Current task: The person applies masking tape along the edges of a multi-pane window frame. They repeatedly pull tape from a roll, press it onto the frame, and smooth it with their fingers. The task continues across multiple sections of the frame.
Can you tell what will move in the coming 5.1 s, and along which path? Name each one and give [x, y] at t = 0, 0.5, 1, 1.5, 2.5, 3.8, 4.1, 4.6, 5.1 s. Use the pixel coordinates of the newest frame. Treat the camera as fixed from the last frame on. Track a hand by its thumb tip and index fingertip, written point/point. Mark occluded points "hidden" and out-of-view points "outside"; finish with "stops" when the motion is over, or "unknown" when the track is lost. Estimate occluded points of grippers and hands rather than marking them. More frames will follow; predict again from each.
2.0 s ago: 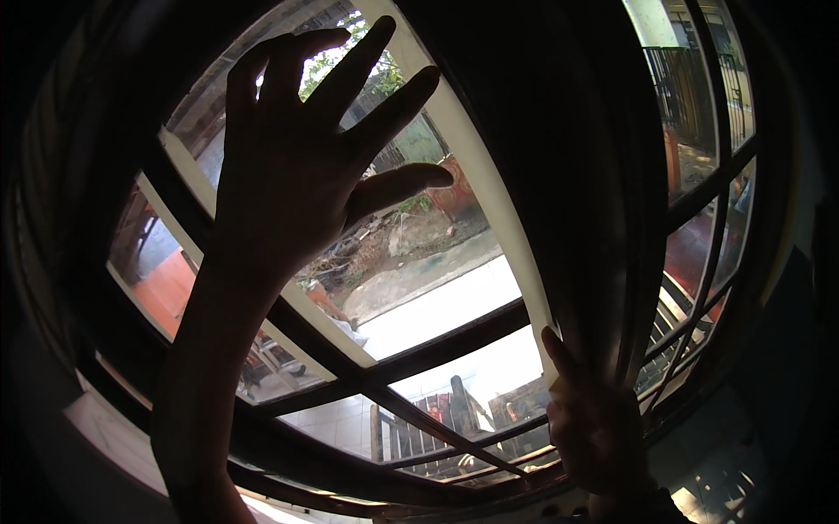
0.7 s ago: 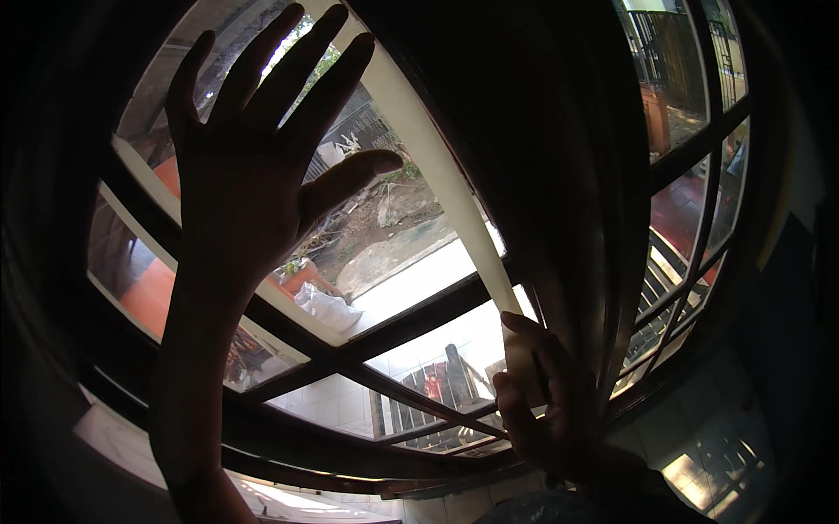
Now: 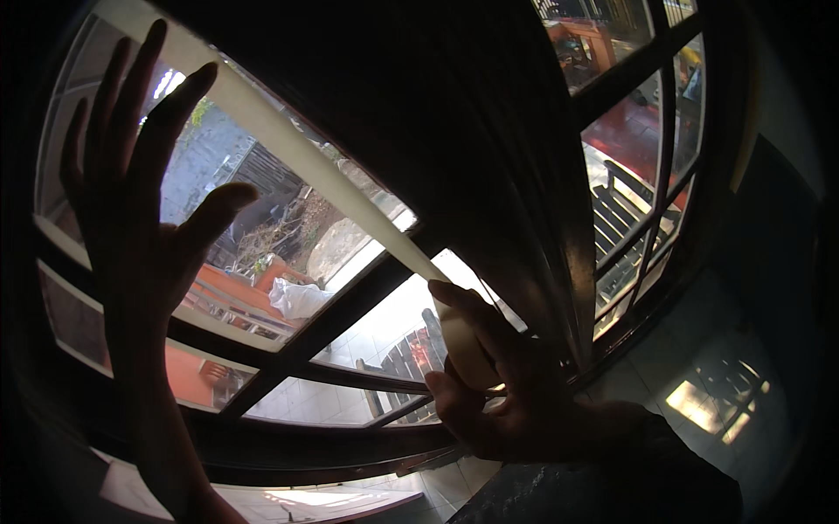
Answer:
masking tape roll: [469, 348] [482, 327] [485, 339] [489, 332] [493, 323] [503, 333] [505, 335] [508, 341] [507, 361]
left hand: [242, 186]/[201, 70] [233, 199]/[195, 79] [283, 194]/[245, 67] [264, 170]/[249, 59] [367, 249]/[316, 107] [393, 273]/[355, 146] [387, 266]/[341, 133] unknown
right hand: [443, 387]/[435, 291] [422, 403]/[440, 292] [463, 369]/[452, 279] [471, 365]/[459, 274] [470, 362]/[461, 266] [469, 378]/[461, 271] [473, 384]/[464, 274] [481, 392]/[470, 279] [488, 402]/[460, 306]

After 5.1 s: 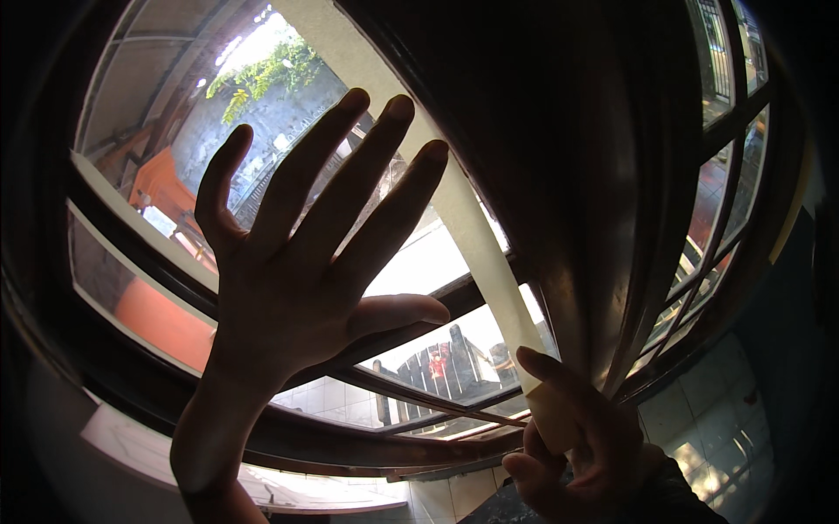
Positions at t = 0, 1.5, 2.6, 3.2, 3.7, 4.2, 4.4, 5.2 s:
masking tape roll: [554, 417] [543, 398] [537, 391] [540, 391] [545, 389] [534, 381] stops
left hand: [442, 304]/[423, 161] [444, 304]/[441, 180] [449, 334]/[445, 193] [446, 336]/[445, 192] [437, 351]/[448, 206] [445, 346]/[454, 199] [450, 353]/[461, 206] [457, 359]/[466, 214]
right hand: [527, 451]/[520, 358] [501, 444]/[517, 327] [498, 426]/[505, 324] [496, 428]/[505, 319] [500, 427]/[516, 313] [487, 421]/[507, 305] [492, 414]/[511, 304] [493, 409]/[513, 309]

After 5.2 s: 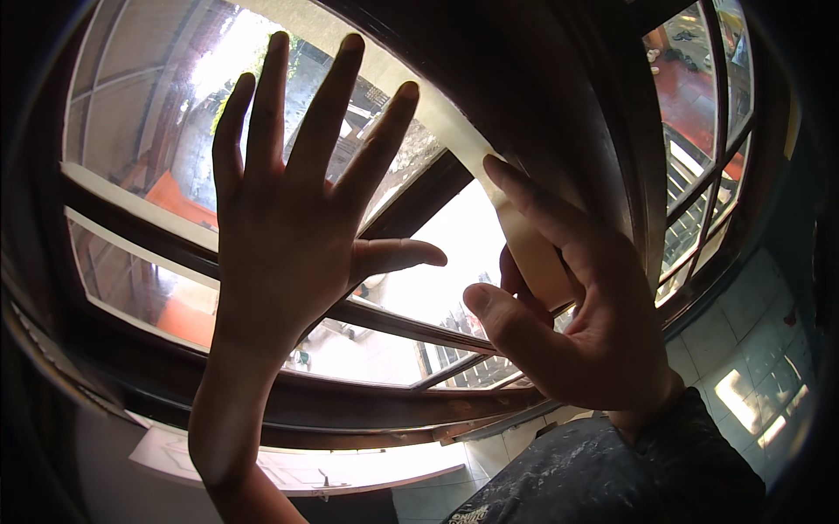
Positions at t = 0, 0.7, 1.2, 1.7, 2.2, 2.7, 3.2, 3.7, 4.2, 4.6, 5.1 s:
masking tape roll: [537, 257] [528, 252] [528, 258] [533, 243] [528, 243] [516, 240] [520, 244] [520, 245] [503, 241] [521, 236] [493, 245]
left hand: [443, 257]/[413, 99] [446, 250]/[428, 105] [418, 242]/[411, 103] [425, 246]/[443, 119] [494, 267]/[463, 132] [500, 245]/[457, 126] [466, 212]/[444, 135] [468, 200]/[439, 141] [455, 297]/[429, 244] [528, 253]/[503, 211] [495, 265]/[487, 242]
right hand: [489, 301]/[486, 181] [477, 295]/[484, 180] [476, 301]/[477, 188] [464, 285]/[474, 166] [458, 284]/[471, 161] [451, 297]/[457, 156] [462, 294]/[457, 149] [466, 291]/[468, 124] [463, 277]/[490, 126] [497, 329]/[542, 161] [554, 249]/[570, 181]

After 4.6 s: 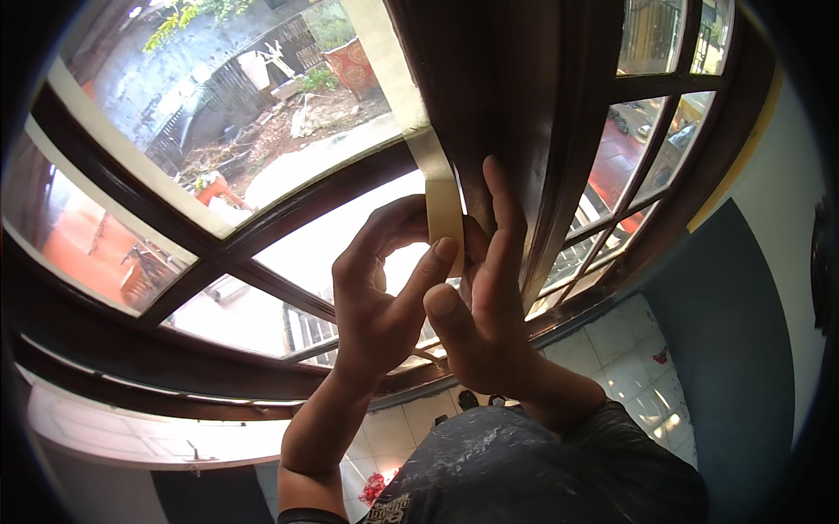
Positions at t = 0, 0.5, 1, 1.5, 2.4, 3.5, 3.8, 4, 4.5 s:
masking tape roll: [447, 229] [419, 231] [443, 222] [470, 224] [477, 221] [474, 219] stops
metal cutter blade: hidden [461, 201] [477, 181] [509, 189] [429, 102] [394, 113] [352, 143] [371, 96] [395, 119]
left hand: [447, 245]/[432, 205] [418, 249]/[412, 227] [449, 249]/[440, 220] [486, 289]/[469, 223] [494, 272]/[481, 222] [489, 263]/[475, 214] [487, 262]/[472, 212] [486, 260]/[469, 210] [485, 258]/[467, 207]
right hand: [428, 300]/[480, 174] [465, 248]/[497, 197] [496, 211]/[495, 197] [536, 199]/[537, 157] [449, 119]/[427, 107] [415, 118]/[401, 105] [379, 136]/[361, 127] [386, 118]/[370, 111] [410, 125]/[403, 115]

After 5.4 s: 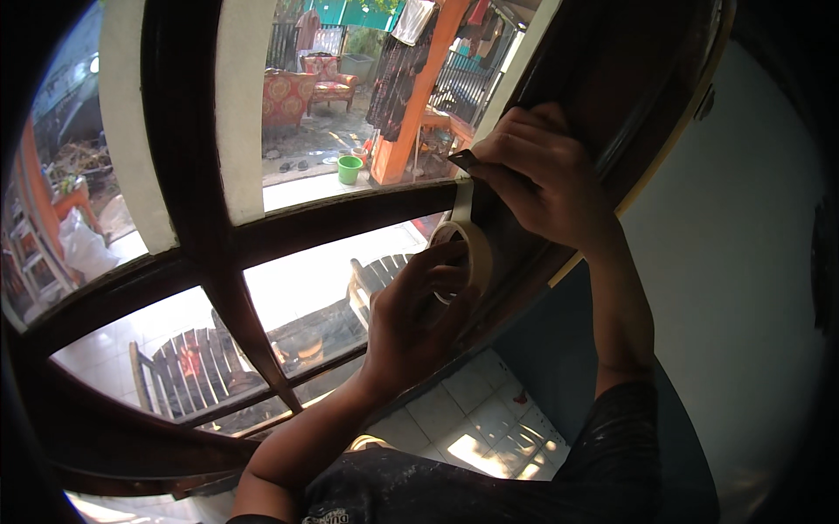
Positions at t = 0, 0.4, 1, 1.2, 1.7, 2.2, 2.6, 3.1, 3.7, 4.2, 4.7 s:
masking tape roll: [460, 261] [466, 266] [461, 264] [477, 269] [410, 377] [334, 503] [343, 501] outside outside outside outside
metal cutter blade: [469, 162] [457, 168] [489, 146] [525, 132] [560, 292] [417, 422] [387, 388] [317, 311] [226, 278] [204, 294] [168, 305]
left hand: [470, 295]/[457, 249] [473, 300]/[459, 253] [480, 289]/[463, 264] [504, 292]/[485, 277] [423, 408]/[408, 395] [345, 508]/[341, 505] [355, 515]/[348, 510] outside outside outside outside
right hand: [473, 173]/[475, 163] [465, 177]/[470, 169] [480, 157]/[488, 156] [500, 141]/[516, 136] [546, 288]/[558, 277] [410, 426]/[411, 421] [379, 387]/[390, 383] [299, 291]/[310, 280] [254, 257]/[255, 249] [245, 264]/[241, 254] [227, 266]/[217, 258]

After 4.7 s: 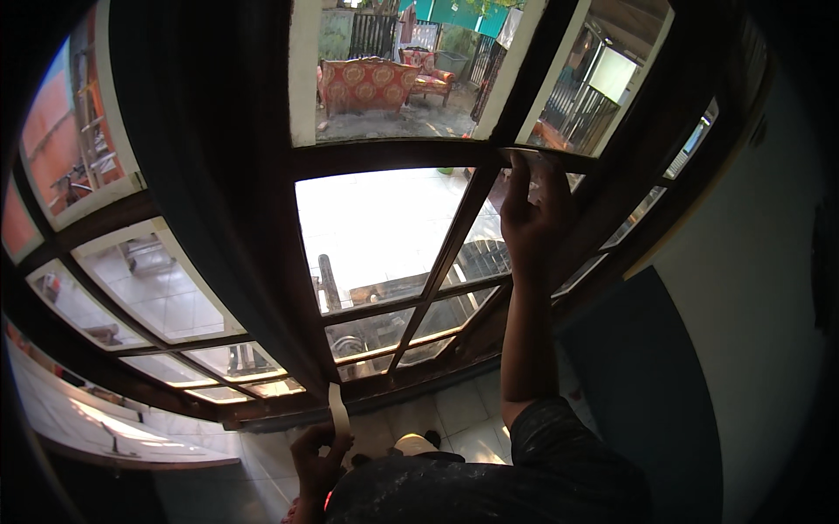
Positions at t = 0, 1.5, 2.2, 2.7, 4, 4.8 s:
masking tape roll: [340, 424] [344, 400] [385, 394] [421, 385] [330, 300] [326, 289]
metal cutter blade: [524, 153] [511, 142] stops
left hand: [347, 435]/[344, 433] [356, 427]/[349, 416] [398, 421]/[388, 408] [427, 381]/[428, 379] [334, 312]/[319, 301] [333, 302]/[322, 289]
right hand: [513, 159]/[516, 152] [435, 289]/[434, 278] [384, 340]/[377, 337] [434, 340]/[434, 327] [313, 195]/[352, 177] [310, 185]/[356, 159]

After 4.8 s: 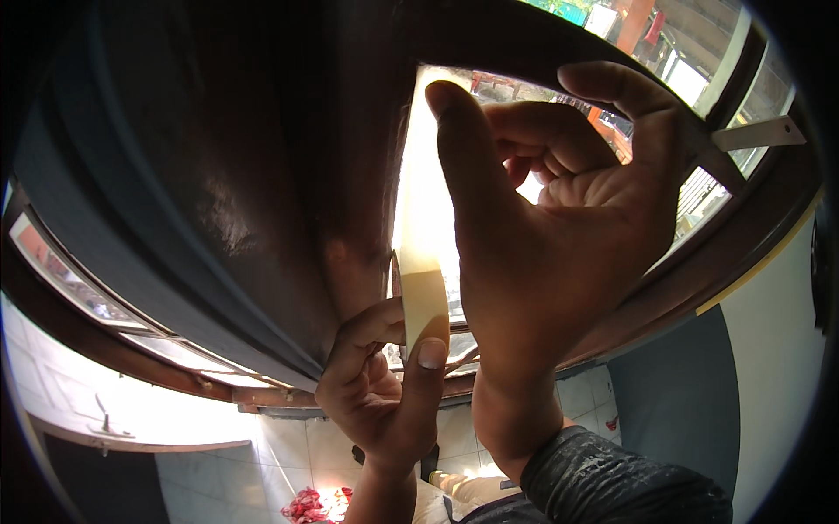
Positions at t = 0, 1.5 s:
left hand: [433, 339]/[411, 310] [457, 349]/[419, 315]
right hand: [438, 100]/[556, 67] [424, 221]/[446, 99]

